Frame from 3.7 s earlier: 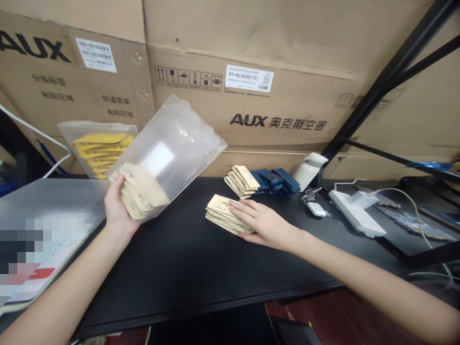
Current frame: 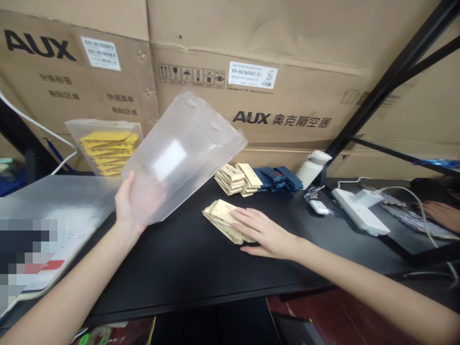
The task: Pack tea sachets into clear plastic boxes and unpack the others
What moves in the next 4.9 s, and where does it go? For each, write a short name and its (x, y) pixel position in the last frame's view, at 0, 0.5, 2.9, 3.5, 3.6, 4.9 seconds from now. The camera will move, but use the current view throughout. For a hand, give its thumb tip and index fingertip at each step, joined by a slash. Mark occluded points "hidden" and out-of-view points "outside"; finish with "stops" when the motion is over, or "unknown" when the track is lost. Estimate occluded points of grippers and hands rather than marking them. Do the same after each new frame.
clear plastic box: (181, 160) (173, 161) hidden (49, 188) (59, 186) (106, 168)
stack of cream tea sachets: (227, 220) (211, 187) (212, 173) stops
clear plastic box: (106, 148) (106, 148) (106, 148) (130, 155) (140, 157) (239, 190)
stack of yellow tea sachets: (109, 143) (109, 143) (109, 143) (109, 143) (125, 141) (292, 169)
stack of yellow tea sachets: (111, 161) (111, 161) (111, 161) (111, 161) (143, 164) (234, 193)
stack of yellow tea sachets: (113, 172) (113, 172) (113, 172) (113, 172) (151, 182) (207, 211)
right hand: (243, 250)/(228, 225) (210, 203)/(204, 187) (133, 151)/(147, 147) (142, 171)/(151, 160) (157, 171)/(167, 160) (246, 219)/(242, 200)

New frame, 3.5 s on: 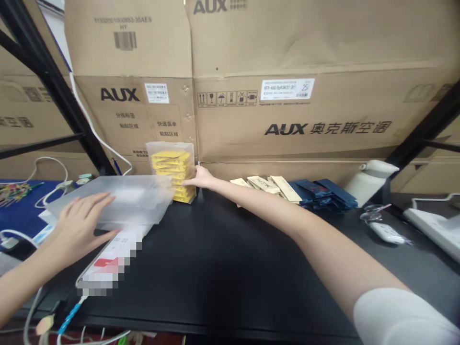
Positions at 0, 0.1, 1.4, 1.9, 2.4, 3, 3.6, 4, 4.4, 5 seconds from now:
clear plastic box: (115, 199) (121, 197) (141, 183) stops
clear plastic box: (172, 172) (181, 173) (282, 208) (259, 220) (254, 225) (247, 222) (261, 237) (276, 244) (281, 239) (245, 210)
stack of yellow tea sachets: (171, 160) (178, 163) (330, 196) (298, 223) (284, 227) (273, 225) (287, 244) (291, 249) (294, 249) (319, 215)
stack of yellow tea sachets: (176, 178) (184, 180) (254, 214) (233, 223) (231, 227) (225, 225) (236, 241) (242, 249) (249, 245) (222, 215)
stack of yellow tea sachets: (183, 195) (188, 196) (258, 228) (234, 221) (228, 224) (221, 221) (231, 230) (237, 241) (244, 233) (212, 209)
left hand: (117, 222)/(113, 199) (122, 220)/(120, 196) (227, 206)/(230, 206) (208, 201)/(216, 201) (208, 206)/(214, 204) (201, 202)/(209, 200) (210, 211)/(213, 205) (222, 224)/(220, 213) (232, 235)/(227, 213) (199, 199)/(199, 194)
right hand: (179, 185)/(185, 174) (191, 185)/(200, 174) (289, 241)/(279, 219) (300, 216)/(292, 202) (285, 222)/(298, 238) (282, 223)/(285, 227) (281, 243)/(265, 226) (273, 257)/(269, 223) (278, 252)/(275, 227) (308, 212)/(304, 199)

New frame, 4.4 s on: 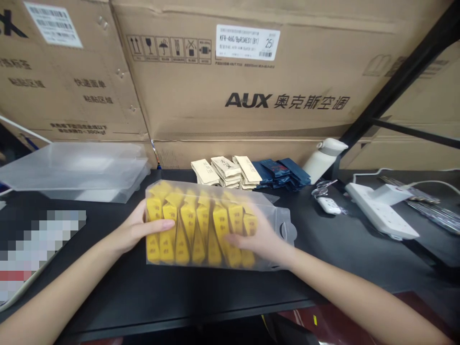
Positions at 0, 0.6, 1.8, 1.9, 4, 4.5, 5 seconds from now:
clear plastic box: (214, 227) (192, 195) (158, 150) (161, 149) (166, 159) (183, 179) (181, 185)
stack of yellow tea sachets: (236, 233) (269, 195) (226, 238) (225, 237) hidden (183, 174) (183, 174)
stack of yellow tea sachets: (195, 231) (175, 200) (144, 169) (147, 169) (152, 174) (168, 188) (172, 193)
stack of yellow tea sachets: (161, 227) (136, 198) (112, 189) (114, 190) (122, 192) (136, 198) (138, 199)
left hand: (175, 223)/(175, 199) (143, 184)/(145, 178) (103, 164)/(114, 155) (101, 165)/(112, 155) (111, 170)/(123, 161) (135, 178)/(144, 173) (141, 180)/(147, 176)
right hand: (224, 235)/(227, 210) (258, 192)/(260, 179) (252, 267)/(236, 217) (243, 264)/(227, 233) unknown

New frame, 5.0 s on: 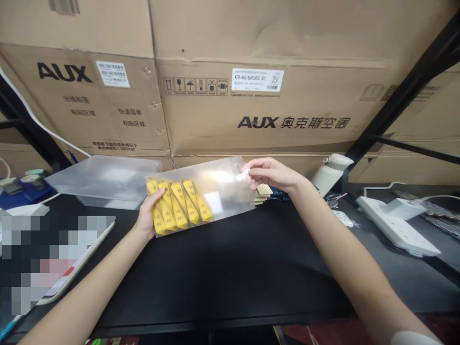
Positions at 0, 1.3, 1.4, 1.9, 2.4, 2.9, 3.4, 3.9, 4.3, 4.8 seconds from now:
clear plastic box: (201, 196) (208, 207) (199, 194) (169, 149) (162, 142) (152, 139) (158, 148) (181, 167) (196, 194) (199, 191)
stack of yellow tea sachets: (190, 203) (237, 197) (242, 196) (229, 240) (240, 241) (198, 231) (184, 187) (185, 185) (186, 183) (187, 179)
stack of yellow tea sachets: (162, 208) (163, 206) (156, 201) (136, 194) (131, 192) (126, 190) (130, 192) (143, 195) (164, 205) (162, 203)
left hand: (165, 191)/(170, 188) (166, 193)/(168, 189) (154, 184)/(158, 181) (112, 173)/(126, 167) (106, 170)/(121, 165) (97, 170)/(114, 163) (105, 171)/(118, 164) (129, 174)/(137, 171) (162, 187)/(169, 186) (159, 186)/(167, 185)

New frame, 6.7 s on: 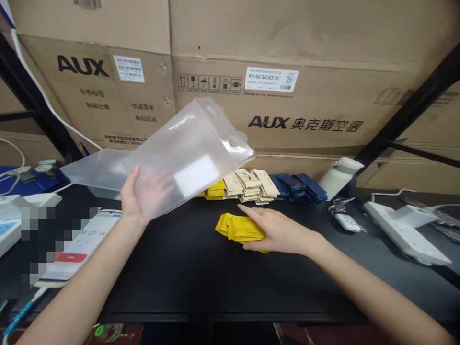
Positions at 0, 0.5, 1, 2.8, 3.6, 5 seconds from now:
clear plastic box: (187, 160) (162, 132) (164, 134) (167, 141) (161, 135) (216, 210)
stack of yellow tea sachets: (239, 229) (238, 228) (187, 228) (179, 190) (187, 180) (187, 180)
left hand: (139, 165)/(151, 163) (113, 159)/(132, 152) (113, 158)/(133, 150) (115, 160)/(132, 153) (112, 162)/(126, 154) (190, 191)/(193, 195)
right hand: (248, 245)/(240, 205) (263, 246)/(244, 228) (206, 248)/(191, 230) (170, 197)/(170, 188) (207, 195)/(197, 181) (290, 186)/(295, 189)

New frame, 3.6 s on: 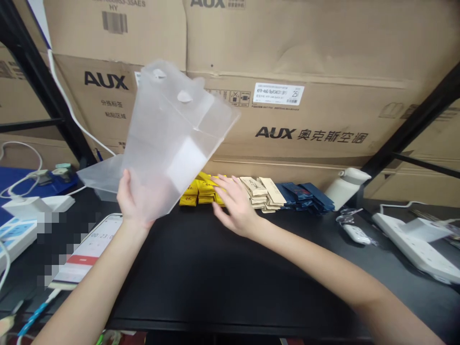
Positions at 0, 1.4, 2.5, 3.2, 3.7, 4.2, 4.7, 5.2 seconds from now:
clear plastic box: (175, 144) (224, 217) (221, 222) (222, 219) (225, 225) (229, 237) (226, 226) (230, 230)
small bunch of yellow tea sachets: hidden (290, 213) (278, 234) (281, 225) (283, 243) (290, 255) (278, 242) (274, 232)
left hand: (129, 168)/(142, 161) (199, 197)/(201, 201) (201, 201)/(202, 204) (199, 201)/(202, 203) (201, 203)/(205, 205) (204, 208)/(209, 211) stops
right hand: (217, 203)/(207, 188) (298, 195)/(302, 198) (275, 209)/(267, 210) (275, 211)/(270, 209) (276, 230)/(264, 228) (291, 245)/(276, 241) (277, 233)/(261, 221) (273, 222)/(265, 215)

